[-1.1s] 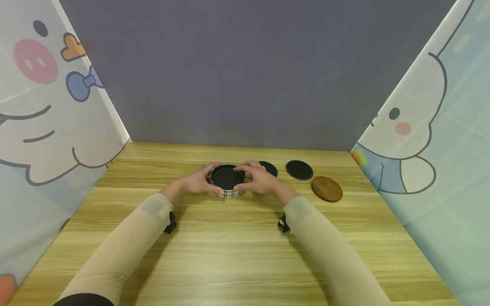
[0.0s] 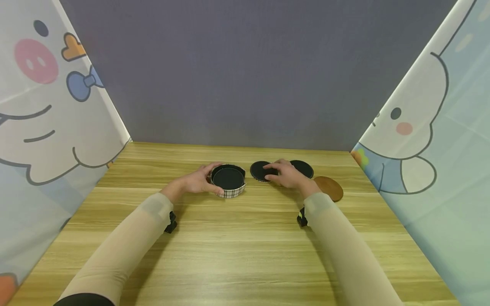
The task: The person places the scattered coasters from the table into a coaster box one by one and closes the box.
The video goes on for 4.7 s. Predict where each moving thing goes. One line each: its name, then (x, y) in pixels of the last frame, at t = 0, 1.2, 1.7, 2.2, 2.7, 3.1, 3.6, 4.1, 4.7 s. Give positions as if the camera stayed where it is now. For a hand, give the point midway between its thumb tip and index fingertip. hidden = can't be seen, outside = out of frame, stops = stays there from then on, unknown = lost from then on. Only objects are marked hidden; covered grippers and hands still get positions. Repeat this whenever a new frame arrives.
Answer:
black round coaster: (263, 171) (266, 182) (271, 194) (273, 203) (273, 205) (274, 207) (273, 207) (266, 191) (247, 180)
right hand: (264, 173) (263, 183) (269, 196) (273, 203) (268, 207) (273, 213) (272, 213) (263, 196) (243, 184)

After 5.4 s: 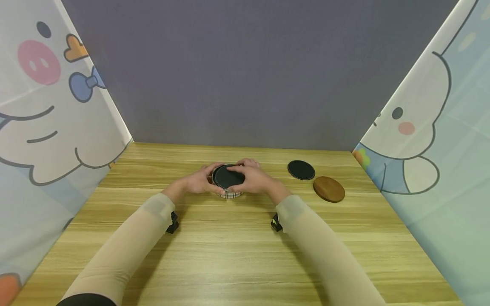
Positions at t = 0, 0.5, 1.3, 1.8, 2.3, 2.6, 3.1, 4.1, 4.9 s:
black round coaster: (301, 170) (301, 170) (301, 170) (301, 170) (301, 170) (301, 170) (301, 170) (299, 169) (289, 181)
right hand: (225, 180) (224, 179) (225, 180) (227, 180) (248, 180) (263, 187) (288, 183) (298, 169) (286, 184)

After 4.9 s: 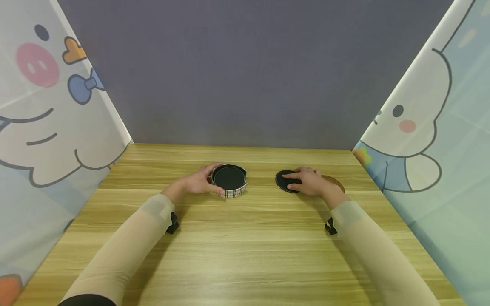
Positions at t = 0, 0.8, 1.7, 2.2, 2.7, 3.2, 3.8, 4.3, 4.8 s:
black round coaster: (289, 180) (279, 193) (278, 198) (275, 195) (263, 185) (247, 179) (234, 177) (227, 176) (227, 176)
right hand: (287, 183) (280, 196) (276, 202) (272, 199) (261, 189) (243, 182) (229, 180) (224, 179) (223, 179)

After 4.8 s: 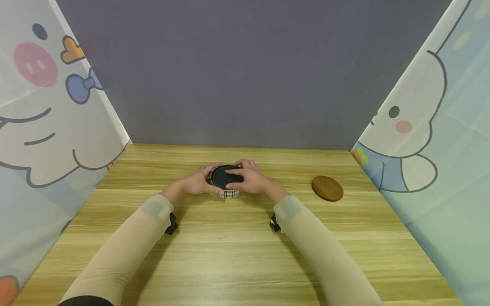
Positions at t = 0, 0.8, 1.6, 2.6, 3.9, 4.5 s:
brown wooden round lid: (327, 188) (327, 188) (327, 188) (325, 189) (297, 185) (270, 179)
right hand: (223, 180) (227, 180) (268, 196) (323, 187) (295, 189) (266, 183)

